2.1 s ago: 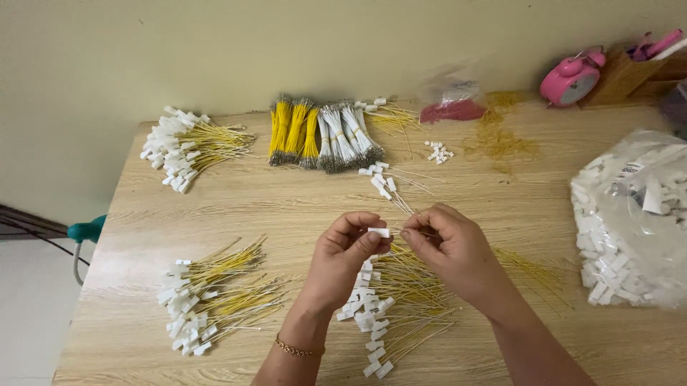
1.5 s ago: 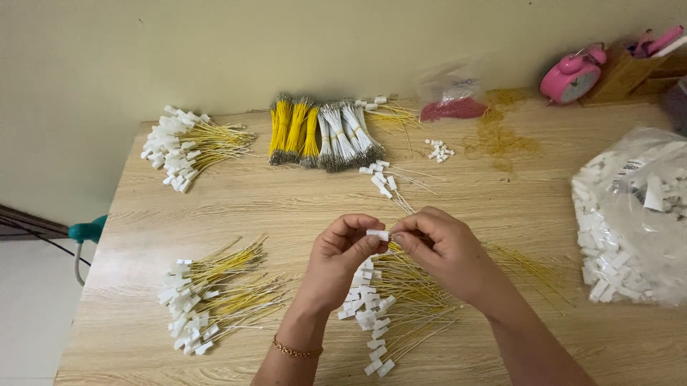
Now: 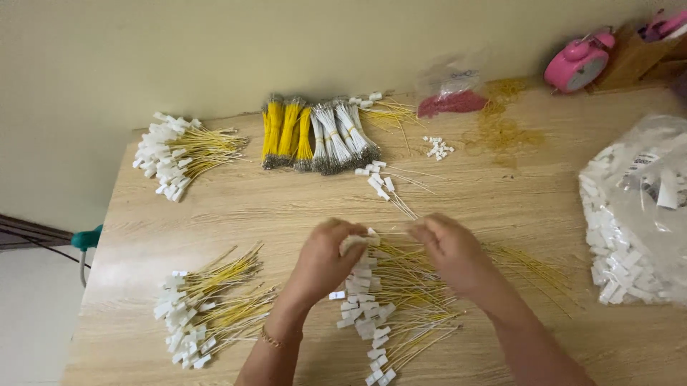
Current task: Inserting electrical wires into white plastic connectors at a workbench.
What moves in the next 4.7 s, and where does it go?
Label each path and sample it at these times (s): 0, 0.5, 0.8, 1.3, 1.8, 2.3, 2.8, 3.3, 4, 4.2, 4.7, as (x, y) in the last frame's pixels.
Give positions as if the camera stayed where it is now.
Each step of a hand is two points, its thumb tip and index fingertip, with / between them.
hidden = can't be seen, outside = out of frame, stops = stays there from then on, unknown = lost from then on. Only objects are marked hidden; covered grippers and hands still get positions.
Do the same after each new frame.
white connector with wire: hidden hidden (370, 204) (368, 242) (376, 245) (371, 246) hidden hidden hidden hidden hidden
white connector with wire: hidden hidden hidden hidden hidden hidden hidden (385, 197) (363, 203) (362, 212) (361, 236)
few yellow wires: (413, 226) (427, 211) (414, 213) (386, 244) (390, 246) (392, 259) hidden hidden hidden hidden hidden
single yellow wire: hidden hidden hidden hidden hidden hidden hidden hidden (495, 196) (426, 207) (380, 240)
left hand: (364, 240)/(364, 231) (382, 200)/(383, 191) (373, 208)/(370, 201) (358, 243)/(366, 234) (365, 243)/(374, 238) (372, 246)/(375, 239) (386, 187)/(388, 184) (387, 200)/(385, 191) (368, 207)/(369, 195) (362, 218)/(366, 205) (352, 239)/(362, 227)
right hand: (414, 232)/(417, 243) (429, 217)/(427, 213) (415, 220)/(414, 220) (389, 252)/(393, 247) (392, 251)/(397, 248) (398, 269)/(399, 270) (525, 255)/(529, 250) (499, 258)/(505, 254) (503, 203)/(502, 195) (438, 220)/(430, 209) (384, 244)/(391, 237)

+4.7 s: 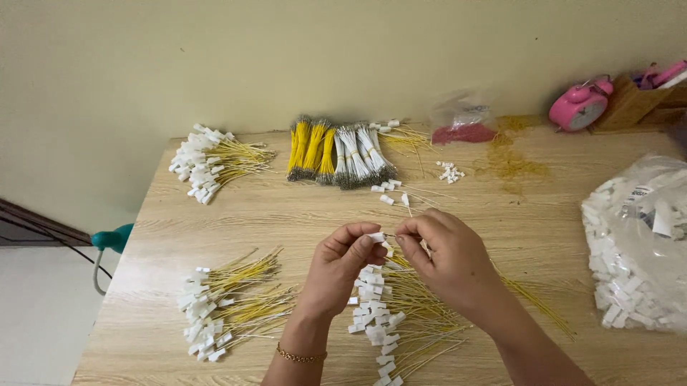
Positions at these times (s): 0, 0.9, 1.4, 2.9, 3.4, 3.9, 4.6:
white connector with wire: (376, 237) (380, 244) (384, 252) hidden hidden hidden hidden
white connector with wire: (386, 199) (386, 199) (386, 199) (404, 203) (430, 210) (391, 260) (390, 285)
small bunch of yellow wires: (531, 300) (531, 300) (531, 300) (515, 252) (416, 258) (427, 250) (424, 274)
left hand: (368, 238)/(377, 229) (372, 245)/(381, 239) (375, 252)/(382, 246) (402, 209)/(397, 200) (418, 208)/(422, 200) (389, 252)/(393, 242) (392, 273)/(397, 268)
right hand: (399, 240)/(404, 234) (403, 245)/(409, 243) (394, 251)/(403, 249) (522, 263)/(518, 261) (420, 266)/(416, 256) (420, 255)/(416, 250) (412, 278)/(412, 271)

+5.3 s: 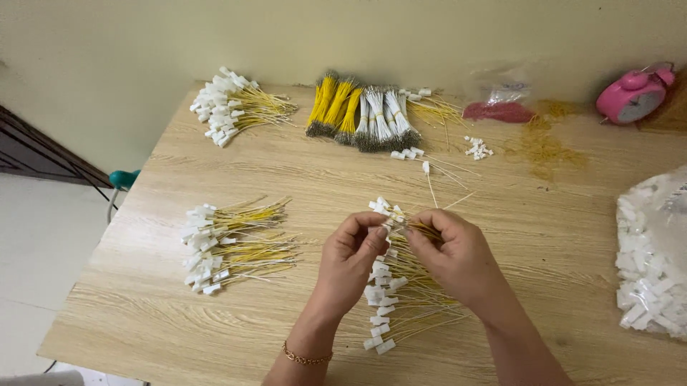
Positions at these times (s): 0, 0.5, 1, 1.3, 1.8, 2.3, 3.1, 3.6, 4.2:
white connector with wire: (386, 226) (393, 233) (400, 233) (403, 234) (399, 221) hidden hidden hidden hidden
white connector with wire: (426, 167) (426, 167) (426, 167) (426, 167) (426, 167) (429, 164) (401, 170) (390, 211) (389, 215)
small bunch of yellow wires: (422, 228) (441, 235) (437, 231) (434, 229) (463, 191) (488, 160) (473, 177) (438, 220) (432, 227)
left hand: (381, 230)/(386, 224) (384, 233)/(392, 227) (388, 231)/(396, 227) (393, 230)/(400, 228) (394, 225)/(398, 222) (436, 170)/(418, 163) (398, 172)/(398, 157) (374, 202)/(377, 197) (370, 204)/(377, 202)
right hand: (411, 237)/(408, 233) (421, 243)/(423, 235) (415, 237)/(414, 233) (413, 236)/(418, 236) (443, 206)/(434, 209) (459, 177)/(460, 178) (451, 190)/(448, 189) (421, 224)/(425, 217) (412, 229)/(421, 225)

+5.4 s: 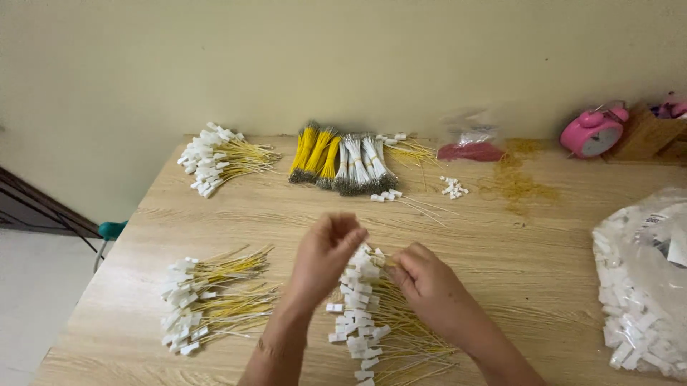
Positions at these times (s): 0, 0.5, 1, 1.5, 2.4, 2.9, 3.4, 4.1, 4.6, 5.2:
white connector with wire: (377, 197) (372, 206) (368, 213) (380, 261) (373, 270) (383, 273) (390, 267) hidden hidden hidden
white connector with wire: hidden (392, 198) (392, 198) (392, 198) (392, 198) (392, 198) (392, 198) (390, 212) (389, 220) (379, 269)
small bunch of yellow wires: (393, 265) (425, 236) (421, 237) (420, 262) (419, 268) (414, 267) (408, 261) (462, 225) (438, 242) (412, 272)
left hand: (364, 232)/(360, 224) (373, 205)/(374, 201) (373, 216)/(369, 210) (375, 262)/(380, 250) (363, 266)/(371, 256) (372, 269)/(379, 263) (380, 265)/(385, 259) (391, 208)/(398, 196) (384, 222)/(381, 214) (375, 275)/(378, 264)
right hand: (392, 271)/(392, 275) (419, 244)/(416, 231) (413, 245)/(408, 242) (407, 268)/(412, 259) (407, 275)/(410, 270) (403, 278)/(405, 275) (400, 269)/(402, 270) (456, 233)/(453, 228) (427, 249)/(424, 249) (412, 277)/(416, 270)

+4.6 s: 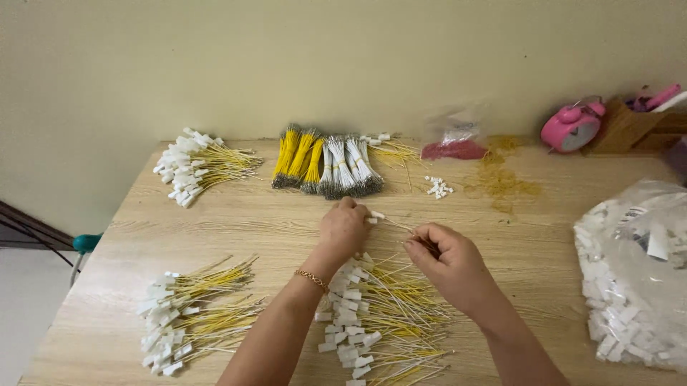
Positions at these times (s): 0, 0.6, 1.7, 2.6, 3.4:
white connector with wire: (371, 220) (361, 272) (372, 288) hidden hidden
white connector with wire: (378, 214) (378, 214) (378, 214) (378, 212) (346, 281)
small bunch of yellow wires: (421, 240) (394, 275) (390, 281) (413, 228) (386, 265)
left hand: (367, 222)/(364, 213) (358, 279)/(360, 268) (364, 288)/(367, 281) (375, 217)/(373, 209) (351, 265)/(358, 255)
right hand: (409, 248)/(407, 248) (394, 281)/(398, 273) (389, 291)/(395, 286) (419, 237)/(414, 231) (384, 273)/(385, 267)

